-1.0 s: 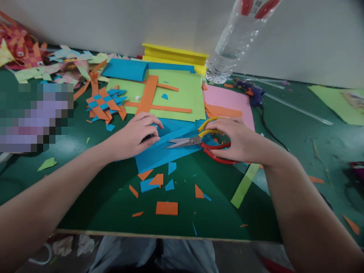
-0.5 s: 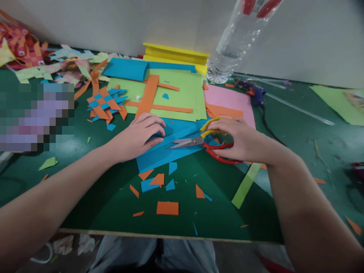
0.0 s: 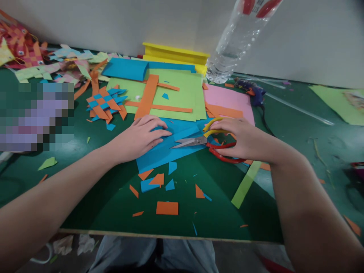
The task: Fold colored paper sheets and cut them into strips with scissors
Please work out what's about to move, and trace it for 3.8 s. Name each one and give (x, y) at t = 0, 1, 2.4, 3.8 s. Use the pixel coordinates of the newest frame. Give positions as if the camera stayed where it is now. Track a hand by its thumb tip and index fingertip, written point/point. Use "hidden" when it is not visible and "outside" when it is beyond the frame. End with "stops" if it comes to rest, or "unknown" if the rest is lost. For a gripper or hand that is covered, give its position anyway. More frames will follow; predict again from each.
scissors with red and yellow handles: (207, 140) (205, 140) (202, 142) (198, 144)
right hand: (214, 149)/(205, 134) (213, 149)/(203, 134) (211, 150)/(199, 135) (205, 153)/(199, 140)

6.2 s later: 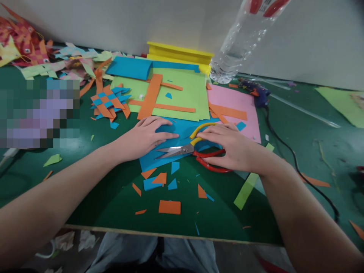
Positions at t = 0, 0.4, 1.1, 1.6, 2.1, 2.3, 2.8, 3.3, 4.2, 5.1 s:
scissors with red and yellow handles: (193, 149) (196, 148) (194, 148) (193, 148) (192, 149) (191, 149) (189, 153) (186, 154) (185, 156) (181, 155)
right hand: (203, 157)/(193, 141) (205, 156)/(197, 140) (203, 157)/(196, 141) (203, 155)/(195, 137) (200, 157)/(192, 139) (200, 157)/(193, 140) (198, 161)/(190, 144) (195, 163)/(188, 147) (194, 165)/(188, 149) (189, 164)/(183, 148)

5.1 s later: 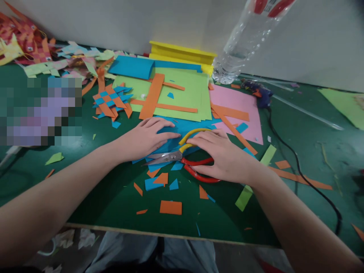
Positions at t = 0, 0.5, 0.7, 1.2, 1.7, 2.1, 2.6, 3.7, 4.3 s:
scissors with red and yellow handles: (183, 155) (181, 156) (179, 157) (177, 160) (175, 163) (178, 165) (213, 119) (222, 116) (227, 116)
left hand: (165, 141)/(177, 137) (166, 141)/(178, 137) (166, 141)/(178, 137) (166, 142)/(178, 137) (167, 142)/(178, 137) (166, 140)/(178, 135) (156, 122)/(162, 121) (165, 144)/(169, 133) (160, 132)/(164, 130)
right hand: (191, 164)/(185, 148) (191, 165)/(184, 146) (188, 167)/(182, 150) (187, 169)/(181, 150) (186, 171)/(178, 153) (189, 173)/(179, 155) (215, 130)/(214, 115) (224, 122)/(229, 114) (207, 133)/(203, 128)

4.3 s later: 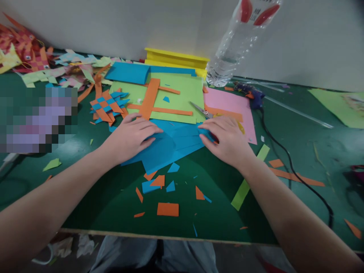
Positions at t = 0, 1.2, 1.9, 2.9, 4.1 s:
wide orange paper strip: (149, 99) (149, 99) (149, 99) (149, 102) (171, 116)
left hand: (156, 135)/(160, 133) (154, 130)/(159, 128) (148, 125)/(147, 113) (148, 124)/(145, 112) (154, 132)/(164, 128)
right hand: (201, 135)/(198, 130) (195, 137)/(194, 123) (192, 144)/(184, 134) (190, 147)/(184, 134) (189, 147)/(183, 133)

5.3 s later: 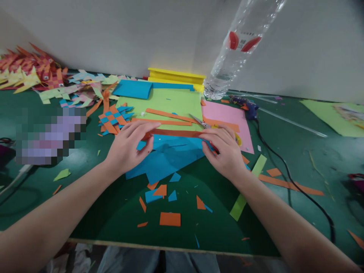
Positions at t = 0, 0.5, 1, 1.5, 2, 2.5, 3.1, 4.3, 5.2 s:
wide orange paper strip: (175, 133) (171, 118) (140, 106) (130, 107) (116, 110) stops
light green paper sheet: (167, 109) (167, 109) (167, 109) (167, 109) (167, 109) (167, 109) (165, 113) (164, 113) (164, 118)
left hand: (152, 137)/(161, 127) (143, 126)/(142, 117) (128, 118)/(131, 112) (134, 119)/(132, 106) (152, 133)/(157, 120) (159, 143)/(163, 134) (162, 148)/(168, 135) (156, 141)/(168, 130) (164, 153)/(167, 136)
right hand: (204, 142)/(195, 138) (207, 141)/(200, 130) (200, 142)/(197, 135) (194, 146)/(190, 138) (194, 146)/(190, 136) (194, 147)/(191, 135) (192, 153)/(187, 142) (200, 144)/(196, 138) (197, 147)/(189, 140)

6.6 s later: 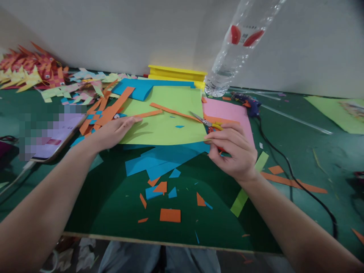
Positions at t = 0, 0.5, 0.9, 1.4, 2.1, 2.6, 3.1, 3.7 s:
light green paper sheet: (161, 124) (159, 132) (158, 138) (158, 144) (159, 143) (160, 143) (160, 141) (163, 138)
left hand: (136, 116)/(141, 120) (140, 124)/(140, 119) (143, 127)/(142, 122) (153, 137)/(152, 124) (163, 150)/(163, 131) stops
right hand: (211, 142)/(206, 147) (200, 165)/(194, 171) (191, 170)/(187, 169) (181, 183)/(177, 151) (191, 153)/(189, 148) (185, 160)/(182, 144) (181, 166)/(179, 142) (184, 161)/(182, 131)

